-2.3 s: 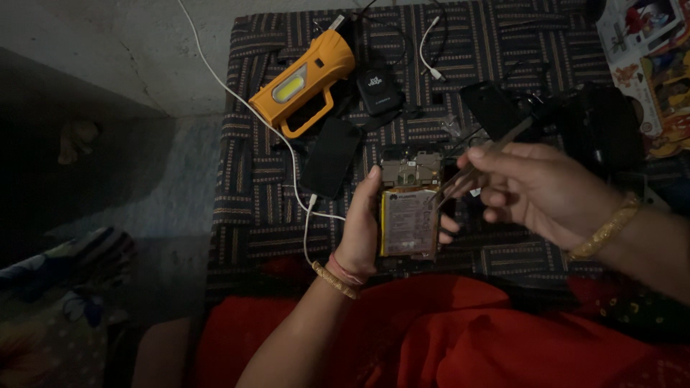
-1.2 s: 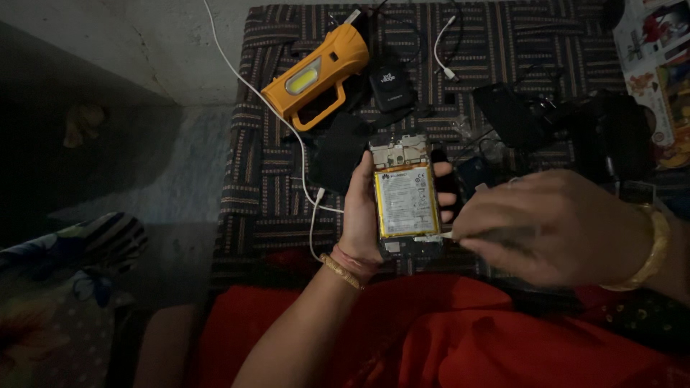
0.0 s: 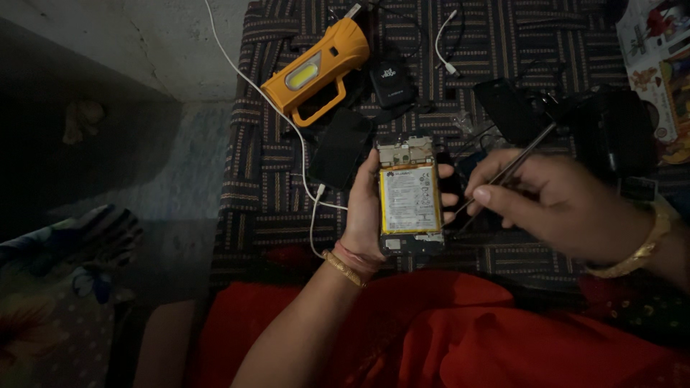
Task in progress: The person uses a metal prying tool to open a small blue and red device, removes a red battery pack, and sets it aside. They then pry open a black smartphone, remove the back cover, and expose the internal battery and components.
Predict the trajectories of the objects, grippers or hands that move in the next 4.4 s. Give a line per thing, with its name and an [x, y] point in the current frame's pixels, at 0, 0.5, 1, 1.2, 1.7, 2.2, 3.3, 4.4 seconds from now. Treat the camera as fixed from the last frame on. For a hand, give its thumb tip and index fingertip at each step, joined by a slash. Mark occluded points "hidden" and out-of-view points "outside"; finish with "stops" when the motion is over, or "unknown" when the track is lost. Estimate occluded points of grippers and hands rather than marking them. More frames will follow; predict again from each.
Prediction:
black smartphone with exposed battery: [410, 195] [411, 197] [409, 193] [408, 192] [402, 188] [388, 184] [391, 187] [414, 217]
metal tweezers: [505, 176] [490, 200] [497, 171] [497, 170] [488, 252] [489, 269] [486, 208] hidden
black phone back cover: hidden hidden hidden hidden [441, 175] [440, 179] [428, 153] [460, 201]
left hand: [370, 150]/[436, 152] [371, 151]/[438, 153] [369, 147]/[436, 150] [368, 146]/[435, 147] [360, 147]/[419, 141] [346, 156]/[397, 139] [355, 141]/[415, 140] [393, 154]/[467, 170]
right hand: [484, 196]/[467, 192] [468, 227]/[457, 218] [483, 183]/[469, 188] [484, 179]/[468, 185] [467, 251]/[454, 234] [471, 244]/[451, 236] [481, 214]/[472, 218] [456, 224]/[434, 192]

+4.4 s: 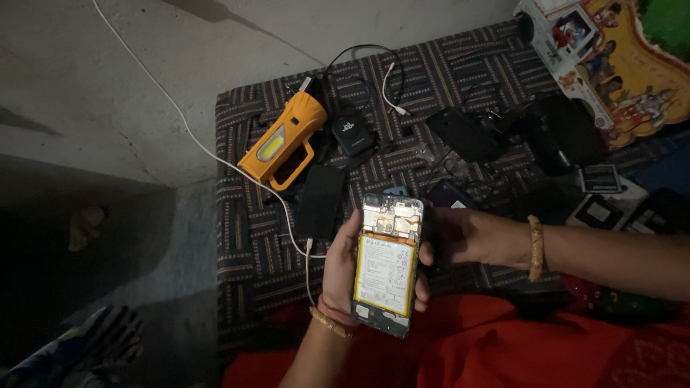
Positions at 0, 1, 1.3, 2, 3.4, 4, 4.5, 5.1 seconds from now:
black smartphone with exposed battery: [386, 265] [370, 236] [380, 244] [400, 244] [409, 246] [410, 249] stops
black phone back cover: [430, 237] [407, 242] [408, 241] [404, 241] [409, 246] [410, 249] stops
left hand: [356, 211]/[420, 214] [341, 199]/[375, 191] [356, 206]/[401, 201] [364, 211]/[421, 205] [391, 218]/[413, 217] [397, 221]/[415, 215] [399, 223]/[419, 219] [400, 224]/[420, 218]
right hand: [431, 260]/[406, 234] [434, 238]/[438, 244] [432, 237]/[436, 241] [428, 239]/[432, 244] [422, 229]/[448, 243] [431, 204]/[426, 203] stops

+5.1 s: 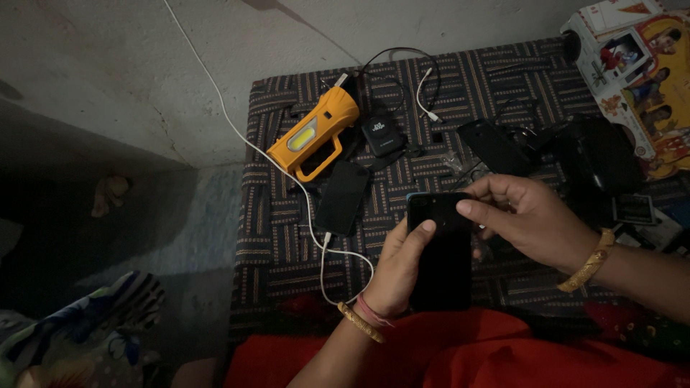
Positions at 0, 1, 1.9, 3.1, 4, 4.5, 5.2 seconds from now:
black smartphone with exposed battery: [440, 251] [451, 240] [452, 240] [448, 242] [452, 238] [449, 225] [446, 225]
black phone back cover: [440, 251] [454, 243] [454, 244] [451, 244] [454, 241] [451, 229] [448, 230]
left hand: [430, 222]/[451, 219] [456, 252]/[464, 226] [452, 253]/[460, 233] [448, 252]/[454, 224] [449, 246]/[455, 221] [449, 239]/[450, 218] [448, 240]/[450, 219]
right hand: [465, 209]/[458, 209] [457, 237]/[451, 227] [458, 240]/[450, 231] [460, 242]/[447, 226] [465, 232]/[462, 221] [462, 224]/[455, 207] [463, 224]/[452, 215]

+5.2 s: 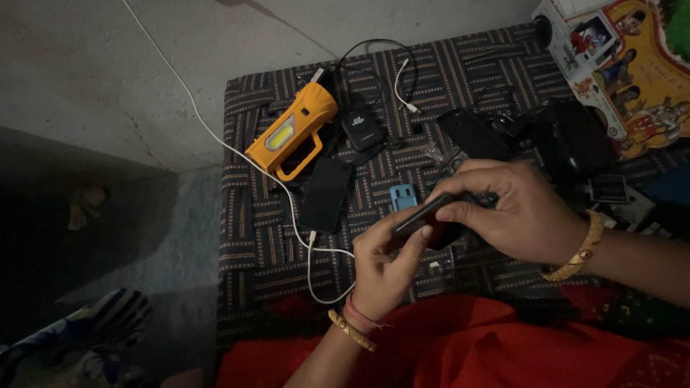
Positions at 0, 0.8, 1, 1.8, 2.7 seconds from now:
black smartphone with exposed battery: [425, 217] [425, 218] [426, 215] [434, 216] [419, 202]
black phone back cover: [427, 221] [427, 222] [428, 220] [436, 221] [419, 202]
left hand: [427, 232]/[428, 210] [429, 232]/[429, 209] [427, 230]/[426, 206] [428, 235]/[426, 213] [362, 195]/[374, 186]
right hand: [441, 215]/[429, 206] [441, 215]/[429, 210] [443, 211]/[427, 204] [448, 209]/[447, 200] [447, 207]/[437, 193]

